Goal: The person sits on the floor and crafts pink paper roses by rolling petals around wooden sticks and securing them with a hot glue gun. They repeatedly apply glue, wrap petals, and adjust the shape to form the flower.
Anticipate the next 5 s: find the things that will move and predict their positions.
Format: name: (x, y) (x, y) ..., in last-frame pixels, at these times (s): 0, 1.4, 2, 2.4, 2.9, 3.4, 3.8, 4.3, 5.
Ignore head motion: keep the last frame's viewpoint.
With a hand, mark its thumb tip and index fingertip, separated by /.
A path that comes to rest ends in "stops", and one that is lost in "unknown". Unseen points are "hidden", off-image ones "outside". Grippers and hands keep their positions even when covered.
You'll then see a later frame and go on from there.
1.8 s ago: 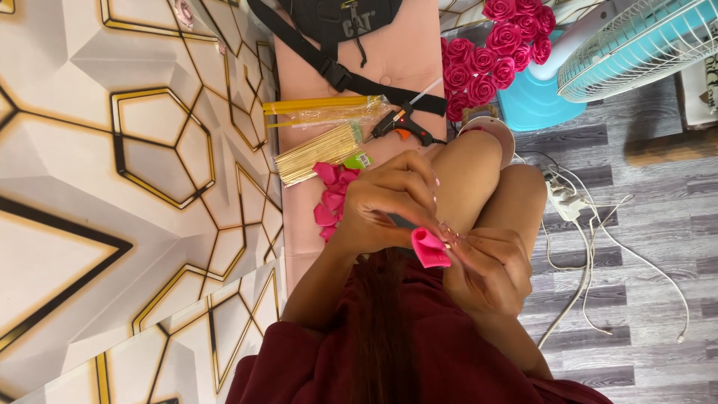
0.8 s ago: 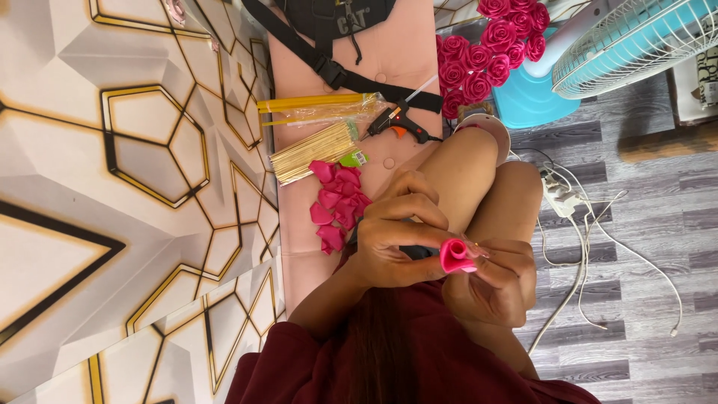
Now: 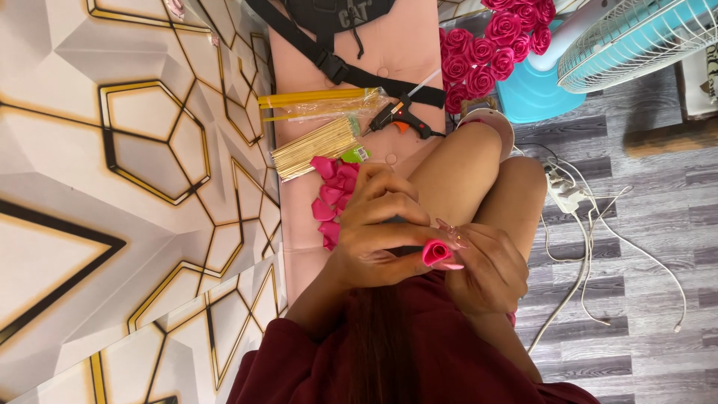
pink rosebud on a wooden stick: (436, 252) (357, 149) (367, 153) (387, 156) (392, 159) (394, 160) (391, 159) (386, 159) (381, 163)
left hand: (451, 264)/(445, 246) (364, 144)/(361, 143) (378, 150)/(374, 149) (400, 154)/(397, 153) (401, 156)/(399, 154) (403, 157)/(398, 158) (400, 156)/(396, 159) (397, 155)/(393, 162) (383, 153)/(381, 161)
right hand: (447, 234)/(448, 242) (402, 165)/(405, 165) (405, 163)/(407, 163) (408, 162)/(409, 162) (408, 161)/(408, 162) (408, 162)/(409, 162) (408, 161)/(410, 162) (409, 160)/(412, 161) (410, 167)/(406, 161)

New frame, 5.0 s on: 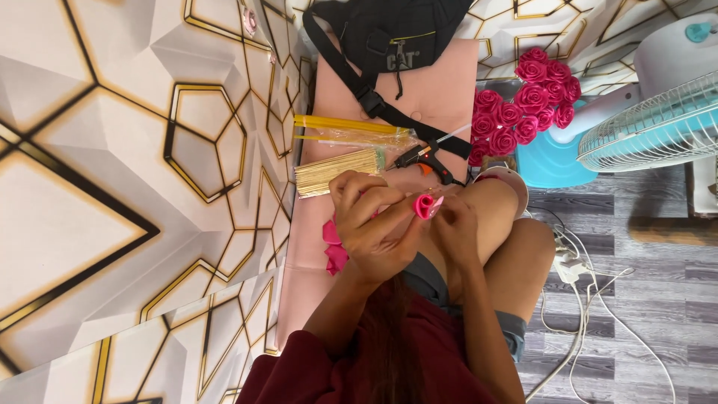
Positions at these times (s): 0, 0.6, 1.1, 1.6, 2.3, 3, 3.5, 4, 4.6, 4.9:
pink rosebud on a wooden stick: (425, 206) (424, 213) (423, 222) (426, 221) (389, 186) (318, 177) (343, 183) (351, 167) (308, 156) (304, 151)
pink satin petal: hidden hidden hidden hidden hidden (360, 201) (386, 212) (391, 195) (363, 161) (364, 151)
black and orange hot glue gun: (423, 158) (423, 158) (423, 158) (423, 158) (423, 158) (423, 158) (423, 158) (423, 158) (426, 158) (447, 148)
left hand: (430, 198)/(425, 204) (438, 217)/(430, 209) (450, 229)/(445, 215) (444, 226)/(443, 212) (415, 200)/(416, 194) (335, 187)/(344, 193) (387, 204)/(382, 188) (374, 197)/(372, 190) (342, 170)/(338, 169) (343, 162)/(341, 162)
right hand: (431, 209)/(428, 203) (434, 233)/(433, 228) (442, 230)/(440, 227) (440, 226)/(440, 223) (398, 215)/(398, 204) (367, 207)/(373, 202) (397, 224)/(396, 213) (422, 180)/(415, 163) (423, 175)/(444, 159) (444, 168)/(462, 149)

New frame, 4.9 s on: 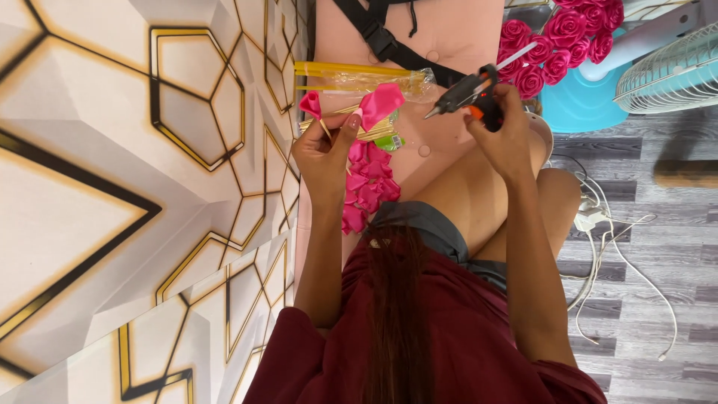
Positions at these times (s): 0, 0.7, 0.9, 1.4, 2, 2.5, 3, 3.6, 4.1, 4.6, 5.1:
pink rosebud on a wooden stick: (313, 108) (326, 116) (328, 117) (323, 119) (318, 118) (314, 117) (317, 116) (311, 117) (310, 118) (312, 118) (350, 125)
pink satin petal: (381, 104) (392, 109) (393, 108) (396, 110) (398, 115) (396, 118) (401, 122) (399, 122) (397, 122) (405, 125) (441, 145)
black and orange hot glue gun: (471, 95) (462, 100) (463, 102) (469, 106) (490, 102) (509, 94) (512, 89) (517, 94) (513, 98) (481, 89) (440, 114)
left hand: (358, 119)/(355, 119) (372, 125)/(368, 129) (375, 127)/(370, 130) (375, 127)/(371, 132) (374, 131)/(371, 136) (374, 134)/(370, 139) (376, 136)/(372, 141) (370, 137)/(365, 141) (371, 136)/(366, 141) (374, 139)/(369, 143) (408, 153)/(403, 155)
right hand: (467, 119)/(488, 95) (456, 118)/(481, 111) (457, 120)/(480, 110) (463, 123)/(487, 118) (482, 120)/(505, 118) (499, 112)/(529, 108) (504, 105)/(535, 98) (501, 111)/(531, 110) (501, 113)/(533, 112) (464, 108)/(502, 94) (433, 128)/(438, 112)

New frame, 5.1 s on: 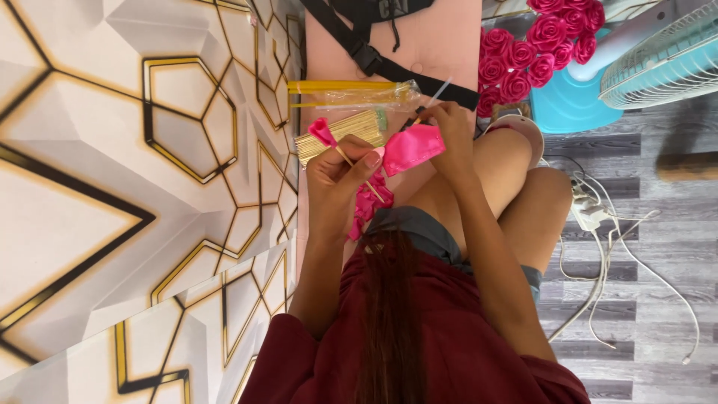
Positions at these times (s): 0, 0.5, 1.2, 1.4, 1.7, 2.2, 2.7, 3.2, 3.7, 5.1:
pink rosebud on a wooden stick: (325, 135) (431, 154) (469, 177) (469, 169) (452, 143) (476, 185) (481, 237) (486, 253) (492, 261) (489, 278)
pink satin petal: (412, 148) (496, 210) (517, 253) (511, 247) (539, 225) (510, 228) (492, 262) (492, 267) (488, 269) (484, 275)
left hand: (381, 157)/(378, 160) (468, 197)/(464, 195) (489, 226)/(489, 223) (488, 218)/(488, 215) (453, 165)/(483, 162) (475, 207)/(493, 198) (479, 254)/(490, 232) (479, 256)/(499, 239) (477, 255)/(492, 245) (479, 250)/(493, 237)
right hand: (418, 135)/(422, 120) (496, 200)/(478, 181) (535, 245)/(524, 245) (535, 245)/(525, 243) (573, 239)/(558, 227) (509, 258)/(527, 243) (494, 284)/(510, 278) (500, 294)/(514, 280) (497, 306)/(505, 280) (532, 320)/(530, 313)

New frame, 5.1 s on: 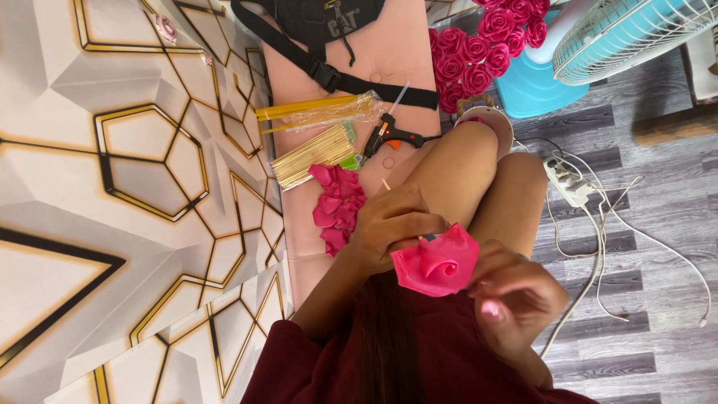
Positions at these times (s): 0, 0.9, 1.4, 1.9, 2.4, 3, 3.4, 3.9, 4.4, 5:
pink rosebud on a wooden stick: (441, 266) (467, 269) (471, 265) (472, 266) (466, 269) (465, 277) (467, 281) (463, 283) (467, 288) (473, 295)
pink satin petal: (435, 264) (464, 268) (464, 267) (463, 269) (457, 270) (455, 275) (458, 280) (455, 282) (461, 290) (470, 299)
left hand: (423, 240)/(443, 226) (446, 249)/(456, 231) (445, 246)/(448, 229) (444, 246)/(450, 232) (437, 254)/(448, 242) (434, 256)/(444, 261) (436, 258)/(454, 259) (434, 260)/(453, 261) (441, 266)/(458, 265) (452, 282)/(455, 281)
right hand: (483, 299)/(483, 294) (512, 264)/(491, 239) (508, 257)/(490, 236) (504, 249)/(476, 243) (500, 260)/(467, 251) (467, 268)/(462, 261) (456, 281)/(465, 267) (456, 279)/(467, 265) (463, 289)/(464, 285) (476, 302)/(472, 306)

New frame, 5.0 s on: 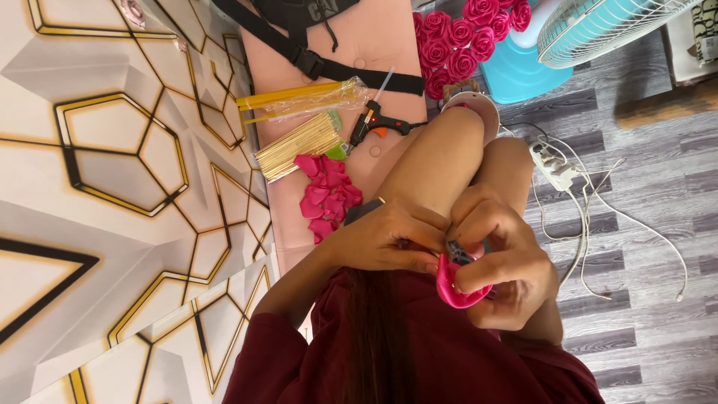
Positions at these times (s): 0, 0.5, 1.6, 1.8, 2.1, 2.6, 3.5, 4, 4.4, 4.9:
pink rosebud on a wooden stick: (461, 281) (467, 273) (459, 243) (459, 246) (458, 246) (454, 228) (457, 227) (459, 227) (452, 227) (454, 231)
pink satin petal: (459, 284) (465, 274) (456, 245) (457, 248) (456, 247) (454, 229) (457, 230) (459, 229) (452, 229) (454, 233)
left hand: (440, 268)/(444, 267) (446, 262)/(457, 255) (437, 240)/(446, 215) (438, 241)/(445, 216) (435, 241)/(445, 213) (438, 225)/(442, 194) (432, 222)/(418, 218) (434, 222)/(415, 215) (431, 216)/(418, 219) (436, 221)/(421, 222)
right hand: (465, 287)/(461, 291) (476, 291)/(493, 278) (416, 256)/(463, 217) (419, 248)/(458, 226) (414, 229)/(454, 225) (425, 211)/(446, 214) (419, 211)/(443, 204) (427, 229)/(455, 207) (426, 232)/(451, 212) (571, 212)/(577, 215)

